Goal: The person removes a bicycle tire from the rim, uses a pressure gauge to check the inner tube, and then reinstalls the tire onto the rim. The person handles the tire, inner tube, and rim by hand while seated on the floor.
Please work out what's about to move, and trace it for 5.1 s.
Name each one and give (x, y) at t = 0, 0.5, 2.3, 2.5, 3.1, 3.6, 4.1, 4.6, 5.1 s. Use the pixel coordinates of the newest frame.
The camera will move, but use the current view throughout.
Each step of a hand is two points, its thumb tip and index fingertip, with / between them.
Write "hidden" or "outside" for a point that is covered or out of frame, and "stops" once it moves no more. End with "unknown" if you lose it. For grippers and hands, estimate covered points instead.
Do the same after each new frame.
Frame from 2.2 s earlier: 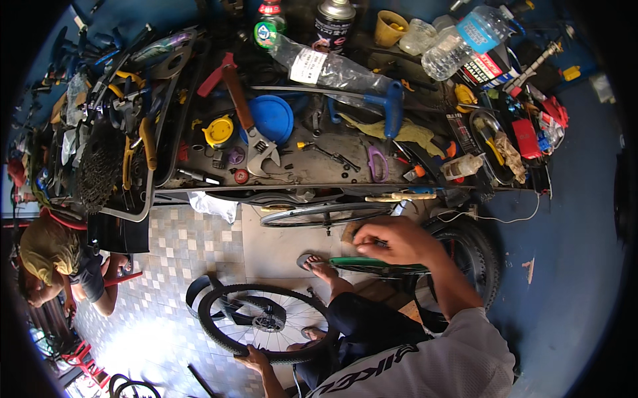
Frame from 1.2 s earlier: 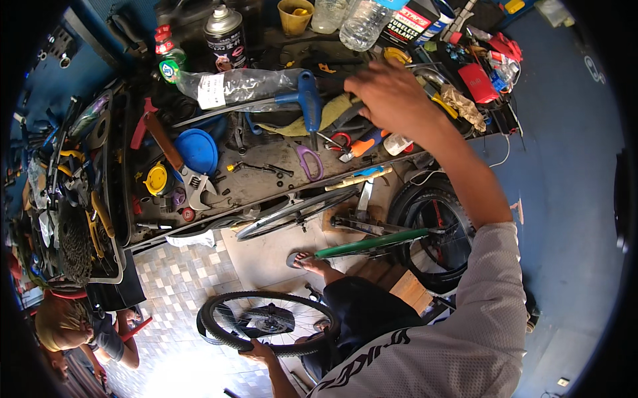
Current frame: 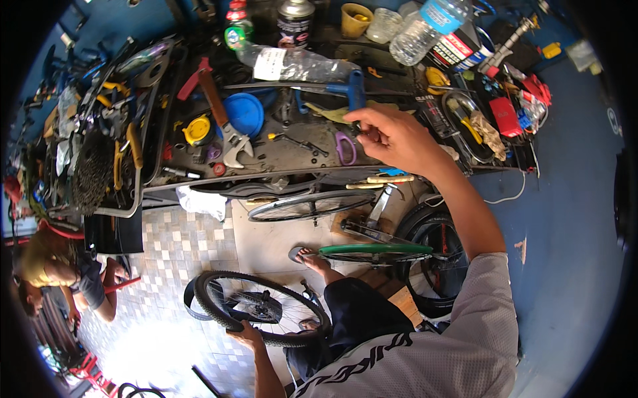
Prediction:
bicycle wheel with knobby black tire: (261, 308) (252, 310) (257, 316) (258, 318) (258, 329) (283, 343) (293, 346) (288, 349) (289, 350)
small black valve tool: (356, 125) (250, 250) (254, 263) (272, 185) (244, 240) (302, 330) (289, 346) (282, 354) (283, 355)
left hand: (242, 322)/(230, 326) (256, 309)/(245, 303) (257, 322)/(245, 317) (252, 328)/(231, 329) (246, 349)/(232, 351) (257, 358)/(247, 364) (275, 364)/(263, 372) (279, 367)/(268, 374) (279, 366)/(269, 374)
right hand: (360, 141)/(355, 128) (255, 256)/(248, 246) (246, 274)/(249, 267) (256, 194)/(263, 186) (249, 242)/(238, 236) (295, 331)/(292, 327) (287, 346)/(283, 344) (283, 355)/(280, 354) (284, 355)/(281, 354)

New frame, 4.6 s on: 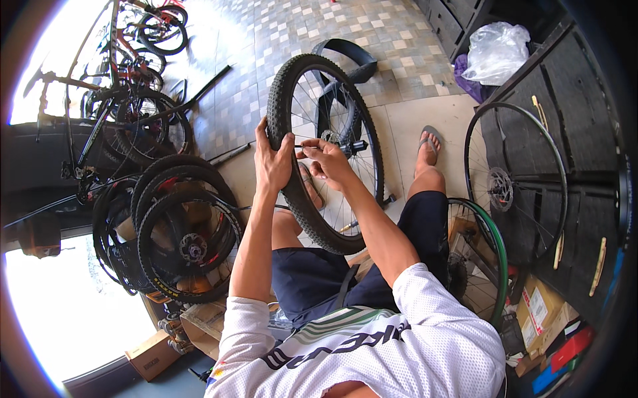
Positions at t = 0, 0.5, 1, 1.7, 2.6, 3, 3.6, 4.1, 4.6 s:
left hand: (289, 135)/(268, 119) (292, 135)/(272, 119) (291, 135)/(265, 116) (292, 134)/(271, 116) (294, 135)/(270, 114) (295, 132)/(269, 112) (299, 133)/(275, 115) (305, 133)/(278, 114) (318, 128)/(285, 106)
right hand: (305, 147)/(303, 145) (307, 149)/(304, 145) (304, 149)/(307, 145) (308, 145)/(304, 142) (306, 146)/(303, 145) (310, 142)/(306, 142) (310, 141)/(306, 143) (321, 143)/(313, 136) (329, 125)/(328, 121)

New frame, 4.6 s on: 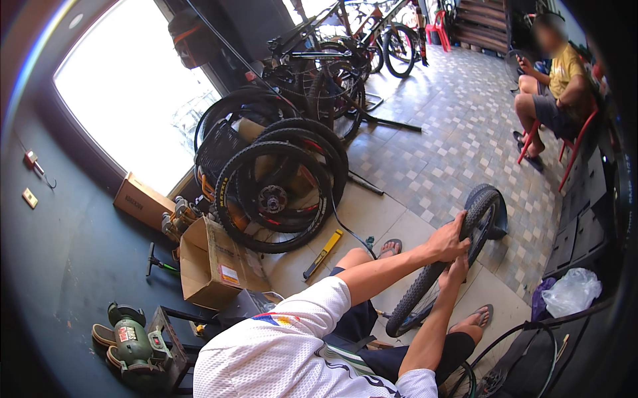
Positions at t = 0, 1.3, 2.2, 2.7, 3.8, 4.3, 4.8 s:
right hand: (463, 245)/(462, 241) (454, 241)/(447, 244) (446, 247)/(452, 238) (447, 247)/(454, 238) (449, 247)/(453, 243) stops

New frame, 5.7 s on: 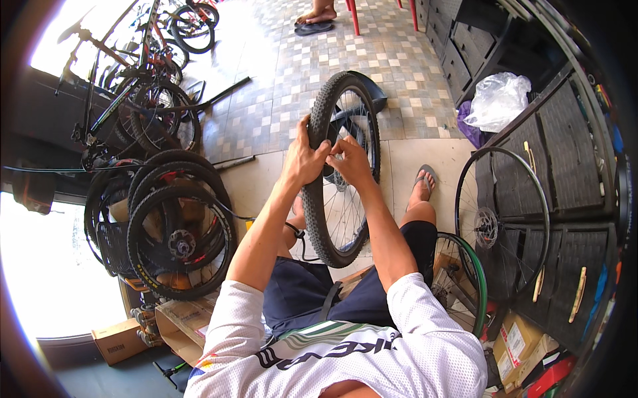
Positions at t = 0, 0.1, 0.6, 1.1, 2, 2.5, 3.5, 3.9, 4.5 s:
bicycle wheel with knobby black tire: (342, 169) (341, 169) (342, 169) (342, 170) (341, 169) (343, 169) (331, 120) (331, 121) (331, 165)
blue tire inflator with pressure gauge: hidden hidden hidden hidden hidden hidden (360, 258) (386, 225) (449, 175)
left hand: (326, 142)/(304, 114) (326, 141)/(304, 114) (326, 142)/(306, 116) (324, 141)/(305, 116) (326, 141)/(306, 116) (329, 142)/(311, 114) (303, 90)/(283, 85) (311, 107)/(292, 100) (307, 134)/(299, 134)
right hand: (326, 159)/(330, 151) (329, 158)/(329, 150) (344, 159)/(334, 149) (329, 158)/(328, 150) (337, 162)/(328, 157) (339, 162)/(331, 156) (347, 245)/(350, 256) (373, 222)/(377, 226) (425, 173)/(429, 176)

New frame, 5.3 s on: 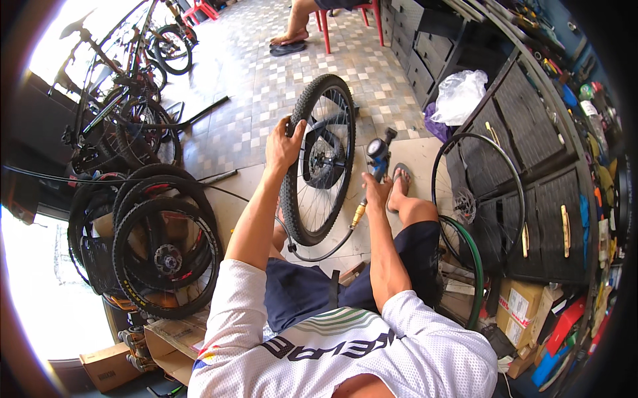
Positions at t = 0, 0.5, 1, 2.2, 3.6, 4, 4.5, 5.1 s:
blue tire inflator with pressure gauge: (377, 164) (332, 191) (318, 193) (317, 199) stops
left hand: (303, 121)/(290, 123) (290, 126)/(290, 137) (283, 138)/(287, 149) (294, 140)/(302, 143) (299, 144)/(277, 149) (299, 141)/(277, 147) stops
right hand: (363, 173)/(375, 170) (328, 205)/(331, 201) (317, 208)/(323, 207) (314, 216)/(316, 212) (313, 223)/(318, 223) (314, 220)/(317, 219) (315, 223)/(316, 221) (313, 217)/(317, 217)

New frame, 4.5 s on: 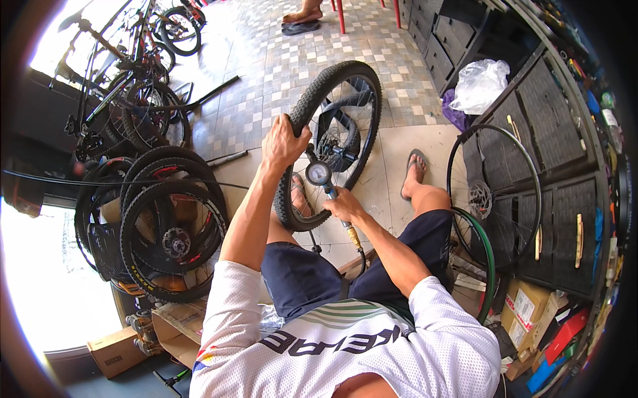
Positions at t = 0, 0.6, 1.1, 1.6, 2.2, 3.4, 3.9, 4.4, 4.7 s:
bicycle wheel with knobby black tire: (328, 146) (330, 146) (332, 144) (332, 144) (331, 145) (347, 152) (347, 139) (357, 131) (370, 139)
blue tire inflator with pressure gauge: (327, 186) (329, 185) (331, 184) (331, 185) (332, 186) (316, 80) (169, 102) (209, 171) (270, 222)
left hand: (308, 126)/(288, 126) (310, 125)/(292, 124) (314, 124)/(295, 123) (313, 125)/(295, 123) (314, 125)/(295, 123) (339, 134)/(339, 123) (189, 125)/(187, 121) (218, 197)/(213, 196) (276, 242)/(271, 243)
right hand: (328, 209)/(329, 207) (326, 203)/(330, 203) (325, 201)/(330, 201) (326, 202)/(333, 204) (327, 203)/(333, 204) (304, 92)/(315, 87) (329, 74)/(340, 72) (365, 52)/(379, 58) (387, 53)/(394, 60)

